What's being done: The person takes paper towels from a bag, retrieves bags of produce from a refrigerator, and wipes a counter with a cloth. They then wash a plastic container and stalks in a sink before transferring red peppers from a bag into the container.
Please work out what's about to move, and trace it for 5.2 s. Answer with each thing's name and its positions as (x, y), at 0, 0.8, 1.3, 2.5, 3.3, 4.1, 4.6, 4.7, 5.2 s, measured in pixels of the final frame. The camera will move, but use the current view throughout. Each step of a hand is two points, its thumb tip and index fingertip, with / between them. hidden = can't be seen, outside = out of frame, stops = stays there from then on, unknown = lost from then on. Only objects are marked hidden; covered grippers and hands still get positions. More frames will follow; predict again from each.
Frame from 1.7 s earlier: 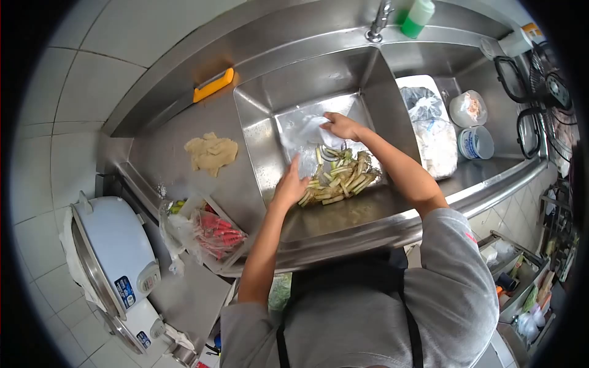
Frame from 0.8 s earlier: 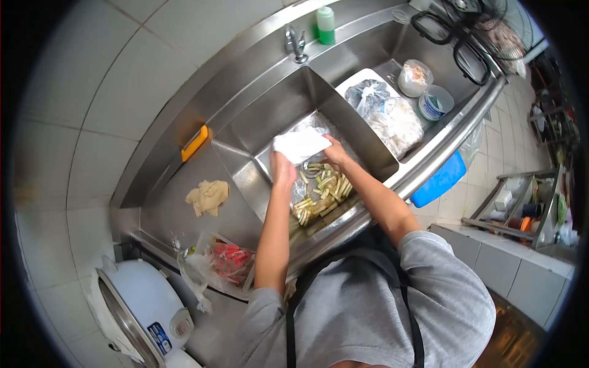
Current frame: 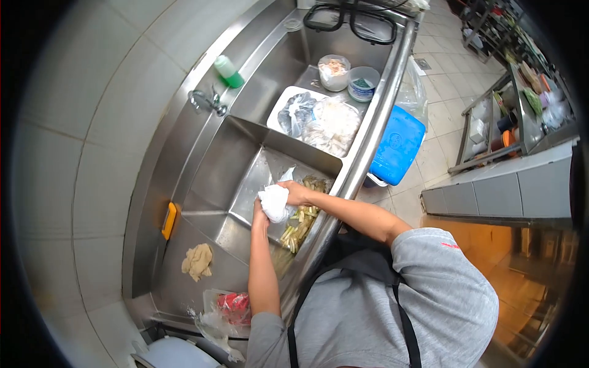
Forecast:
white plastic bag: (275, 201) (421, 54) hidden hidden hidden hidden hidden hidden hidden
clear bag of red chili peppers: (230, 306) (230, 306) (230, 306) (223, 286) (203, 301) (212, 292) stops
clear rectangular plastic container: (228, 310) (228, 310) (228, 310) (228, 310) (211, 337) (214, 317) (205, 335) (205, 334) (195, 337)
pile of loose red chili peppers: hidden hidden hidden (227, 323) (216, 333) (238, 297) (250, 302) stops
handful of red chili peppers: hidden hidden hidden hidden hidden hidden (241, 281) (243, 279) (235, 293)
left hand: (266, 189)/(274, 187) (271, 191)/(267, 193) (269, 226)/(262, 229) (208, 338)/(197, 344) (218, 348)/(221, 353) (236, 323)/(238, 332) (229, 342)/(237, 354) (231, 341)/(235, 352) (217, 342)/(226, 354)
right hand: (271, 194)/(268, 187) (428, 57)/(427, 59) (418, 28)/(417, 28) (210, 278)/(210, 279) (210, 304)/(204, 302) (230, 296)/(234, 299) (237, 264)/(229, 262) (244, 265)/(238, 263) (239, 287)/(230, 290)

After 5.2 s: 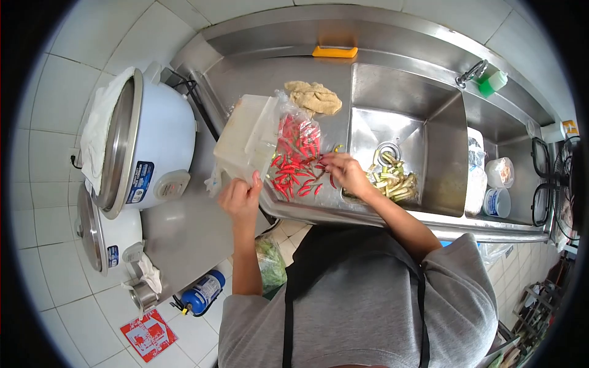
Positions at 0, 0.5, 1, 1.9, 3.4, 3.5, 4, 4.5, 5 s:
clear rectangular plastic container: (248, 140) (250, 126) (240, 131) (232, 139) (221, 147) (219, 148) (222, 143) (215, 146) (218, 137)
left hand: (258, 172)/(246, 191) (252, 156)/(244, 173) (241, 158)/(235, 175) (234, 165)/(231, 183) (218, 172)/(219, 189) (216, 173)/(218, 190) (219, 168)/(220, 186) (213, 170)/(214, 188) (215, 162)/(215, 180)
right hand: (332, 165)/(325, 157) (342, 157)/(336, 149) (336, 165)/(336, 161) (332, 158)/(334, 154) (301, 163)/(304, 162) (301, 159)/(303, 158) (311, 138)/(315, 149) (295, 154)/(295, 152) (288, 168)/(291, 170)

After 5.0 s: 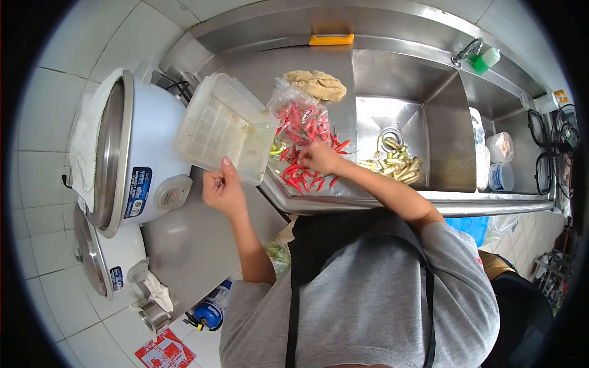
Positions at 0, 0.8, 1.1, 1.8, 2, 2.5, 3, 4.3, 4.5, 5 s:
clear rectangular plastic container: (225, 129) (223, 130) (224, 132) (226, 128) (221, 128) (238, 113) (437, 109) (436, 133) (430, 119) (479, 126)
handful of red chili peppers: (339, 145) (339, 145) (338, 144) (334, 150) (334, 146) (350, 123) (535, 231) hidden hidden hidden
left hand: (224, 156)/(226, 178) (222, 159)/(225, 179) (222, 161)/(225, 180) (222, 157)/(225, 174) (221, 158)/(224, 176) (229, 142)/(233, 165) (434, 120)/(421, 140) (429, 137)/(425, 139) (423, 120)/(416, 120) (475, 114)/(473, 108)
right hand: (301, 160)/(303, 161) (289, 157)/(293, 155) (336, 111)/(338, 124) (339, 153)/(339, 148) (338, 149)/(338, 143) (335, 99)/(334, 122) (541, 233)/(539, 226) (517, 146)/(512, 141) (515, 158)/(514, 154) (502, 178)/(503, 179)

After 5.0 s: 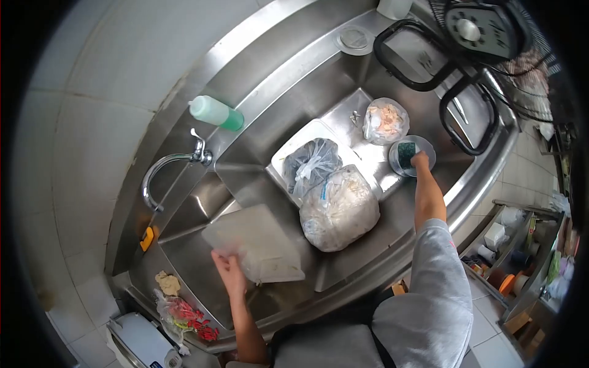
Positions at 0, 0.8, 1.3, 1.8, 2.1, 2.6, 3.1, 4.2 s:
clear rectangular plastic container: (255, 244) (382, 174) (235, 254) (215, 240) (215, 229) (211, 238) (213, 237) (213, 230)
green and blue sponge: (406, 155) (420, 159) (227, 246) (217, 241) (216, 229) (213, 228) (215, 226) (211, 212)
left hand: (232, 250)/(226, 245) (365, 168)/(356, 146) (211, 258)/(206, 242) (192, 244)/(193, 234) (192, 233)/(194, 224) (190, 242)/(193, 234) (191, 240)/(191, 231) (198, 229)/(191, 222)
right hand: (414, 157)/(418, 152) (426, 164)/(432, 156) (235, 267)/(225, 241) (186, 137)/(178, 129) (192, 135)/(195, 132) (198, 139)/(202, 136) (189, 133)/(190, 129) (212, 222)/(199, 212)

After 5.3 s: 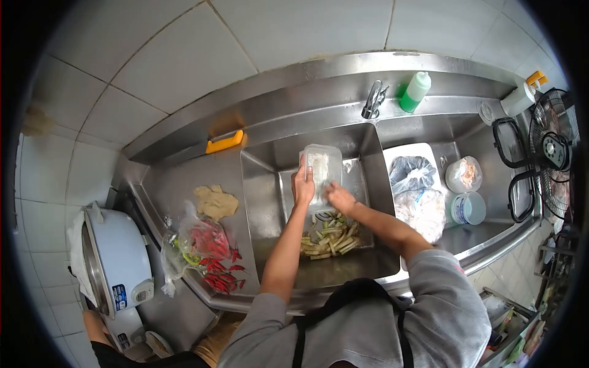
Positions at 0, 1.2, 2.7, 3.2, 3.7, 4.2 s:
clear rectangular plastic container: (321, 177) (326, 189) (324, 196) (336, 216) (328, 207) (326, 181)
green and blue sponge: (330, 190) (333, 161) (313, 217) (328, 185) (343, 174) (330, 160)
left hand: (310, 166)/(304, 154) (316, 173)/(308, 164) (305, 182)/(301, 184) (311, 183)/(318, 203) (304, 174)/(309, 193) (310, 174)/(315, 180)
right hand: (331, 195)/(325, 194) (338, 175)/(332, 169) (321, 228)/(311, 210) (322, 192)/(329, 175) (334, 175)/(340, 165) (324, 152)/(330, 149)

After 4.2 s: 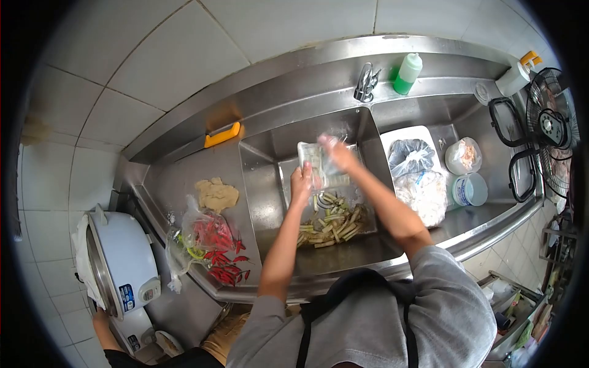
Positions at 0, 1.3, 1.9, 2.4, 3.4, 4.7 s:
clear rectangular plastic container: (324, 166) (324, 188) (323, 186) (324, 175) (348, 156) (340, 162)
green and blue sponge: (327, 144) (320, 175) (345, 180) (488, 186) (474, 195) hidden
left hand: (307, 159)/(314, 166) (303, 184)/(314, 189) (299, 184)/(311, 182) (322, 169)/(322, 172) (337, 145)/(339, 144) (328, 165)/(315, 162)
right hand: (321, 136)/(327, 134) (307, 176)/(313, 167) (338, 185)/(342, 174) (478, 180)/(485, 180) (328, 130)/(327, 137) (343, 144)/(336, 125)

